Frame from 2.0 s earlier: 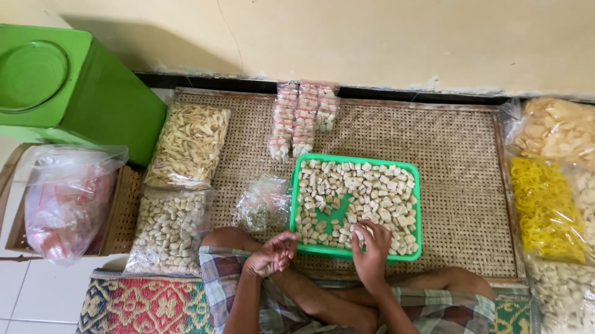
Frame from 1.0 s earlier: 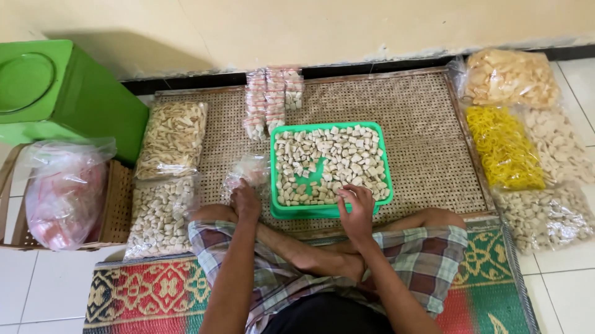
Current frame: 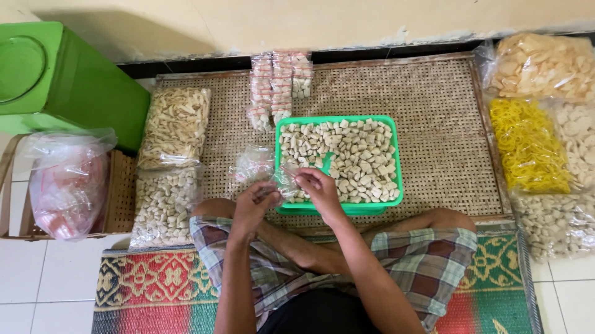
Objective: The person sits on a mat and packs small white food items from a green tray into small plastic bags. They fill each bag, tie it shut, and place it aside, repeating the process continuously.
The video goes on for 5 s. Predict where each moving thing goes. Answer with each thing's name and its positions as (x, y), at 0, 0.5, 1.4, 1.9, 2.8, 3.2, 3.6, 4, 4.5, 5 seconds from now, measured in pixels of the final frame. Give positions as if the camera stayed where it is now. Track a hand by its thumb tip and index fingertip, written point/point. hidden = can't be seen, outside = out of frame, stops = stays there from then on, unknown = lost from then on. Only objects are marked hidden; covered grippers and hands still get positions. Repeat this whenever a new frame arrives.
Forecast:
small clear plastic bag: (285, 183) (293, 181) (307, 174) (310, 179) (318, 172) (312, 172) (313, 181) (318, 182) (314, 181) (308, 185)
left hand: (277, 194)/(274, 182) (271, 183)/(270, 174) (300, 177)/(310, 171) (240, 173)/(239, 171) (323, 186)/(322, 183) (311, 185)/(311, 176) (314, 186)/(312, 186) (315, 186)/(318, 175) (314, 187)/(314, 173) (301, 183)/(301, 175)
right hand: (296, 179)/(298, 168) (316, 178)/(315, 177) (308, 185)/(307, 185) (322, 184)/(323, 182) (326, 187)/(328, 187) (319, 192)/(322, 180) (327, 187)/(326, 188) (326, 186)/(325, 184) (319, 186)/(321, 182) (323, 183)/(323, 175)

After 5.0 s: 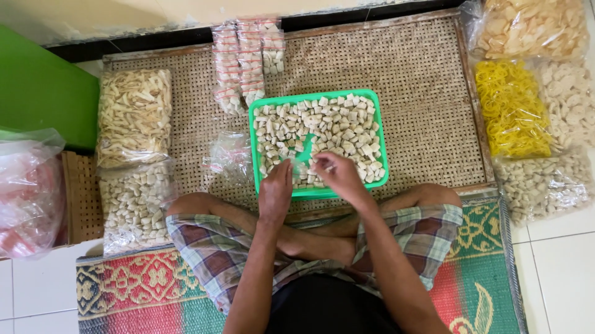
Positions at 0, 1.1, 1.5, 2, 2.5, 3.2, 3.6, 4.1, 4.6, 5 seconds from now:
small clear plastic bag: (297, 170) (294, 165) (300, 171) (307, 170) (308, 172) (310, 185) (311, 184) (310, 189) (274, 174) (267, 173)
left hand: (290, 168)/(289, 159) (291, 168)/(287, 162) (294, 174)/(287, 166) (304, 186)/(302, 176) (321, 190)/(305, 169) (295, 177)/(303, 177) (296, 176)/(305, 177) (298, 178)/(303, 179) (257, 169)/(267, 169) (254, 168)/(261, 171)
right hand: (314, 167)/(312, 158) (301, 174)/(298, 170) (301, 181)/(301, 180) (312, 184)/(306, 172) (310, 184)/(308, 164) (306, 198)/(301, 176) (312, 202)/(310, 193) (305, 203)/(299, 192) (329, 157)/(326, 152) (314, 163)/(308, 158)

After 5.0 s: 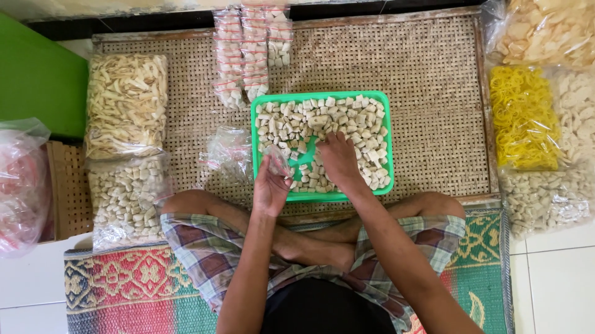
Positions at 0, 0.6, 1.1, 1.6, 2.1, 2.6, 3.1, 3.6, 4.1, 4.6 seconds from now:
small clear plastic bag: (277, 163) (275, 160) (275, 161) (315, 169) (324, 176) (330, 179) (326, 184) (320, 185) (327, 191) (332, 190)
left hand: (264, 157)/(271, 160) (261, 155)/(268, 154) (263, 156)/(268, 157) (300, 159)/(302, 159) (314, 170)/(316, 168) (331, 181)/(327, 167) (346, 190)/(339, 174) (338, 183)/(330, 173) (323, 171)/(333, 183) (333, 196)/(332, 186)
right hand: (326, 155)/(320, 148) (314, 163)/(319, 156) (304, 144)/(305, 142) (335, 173)/(334, 163) (356, 183)/(352, 173) (349, 186)/(345, 176) (343, 187)/(337, 183) (333, 192)/(327, 192) (328, 196)/(323, 196) (354, 189)/(348, 199)

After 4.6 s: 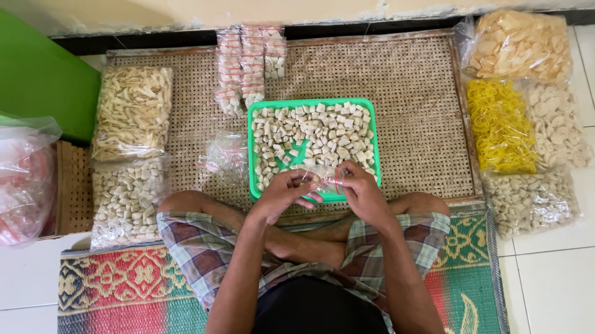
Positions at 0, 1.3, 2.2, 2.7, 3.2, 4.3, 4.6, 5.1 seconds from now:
small clear plastic bag: (318, 181) (315, 184) (268, 166) (273, 170) (297, 176) (311, 187) (307, 194) (310, 196)
left hand: (318, 184)/(318, 178) (306, 178)/(317, 178) (242, 167)/(254, 166) (254, 170)/(265, 169) (277, 170)/(288, 169) (305, 176)/(315, 185) (292, 172)/(311, 181) (300, 173)/(312, 181)
right hand: (339, 180)/(333, 190) (340, 186)/(318, 181) (301, 151)/(301, 148) (297, 156)/(298, 155) (319, 170)/(313, 163) (325, 187)/(322, 179) (329, 195)/(317, 193) (333, 203)/(314, 199)

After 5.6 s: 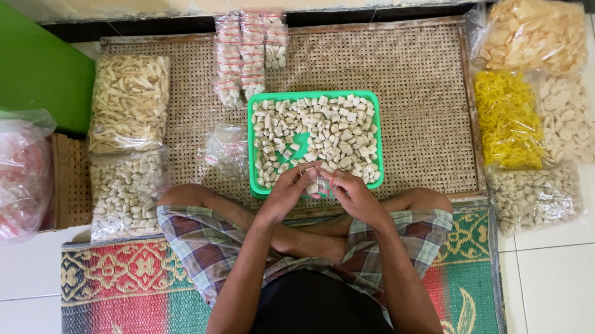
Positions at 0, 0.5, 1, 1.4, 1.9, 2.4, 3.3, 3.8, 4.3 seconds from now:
small clear plastic bag: (318, 184) (319, 185) (303, 168) (265, 154) (275, 159) (299, 176) (316, 187) (314, 191) (308, 190)
left hand: (313, 169)/(321, 164) (321, 181)/(325, 167) (279, 156)/(293, 157) (246, 157)/(250, 160) (258, 158)/(263, 157) (285, 168)/(289, 164) (310, 166)/(325, 172) (307, 180)/(314, 175) (310, 192)/(309, 168)
right hand: (331, 185)/(314, 172) (335, 190)/(314, 176) (323, 172)/(312, 151) (305, 153)/(301, 147) (303, 148)/(300, 143) (321, 174)/(316, 169) (329, 183)/(326, 178) (326, 191)/(322, 191) (321, 192)/(314, 194)

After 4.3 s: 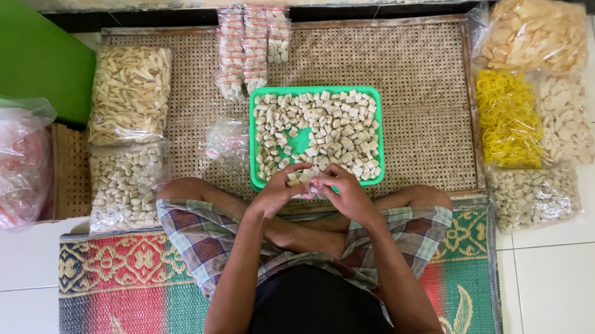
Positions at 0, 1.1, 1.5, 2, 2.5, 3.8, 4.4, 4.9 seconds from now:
small clear plastic bag: (309, 184) (292, 160) (305, 166) (314, 178) (314, 184) (315, 183) (320, 184) (320, 180)
left hand: (311, 186)/(310, 161) (285, 159)/(287, 147) (299, 167)/(304, 156) (312, 173)/(318, 164) (316, 178)/(320, 166) (315, 169)/(322, 171) stops
right hand: (322, 186)/(315, 188) (312, 139)/(315, 133) (321, 169)/(322, 163) (330, 179)/(330, 172) (331, 184)/(326, 179) (325, 183)/(324, 177) (324, 186)/(328, 185) (330, 181)/(326, 177)

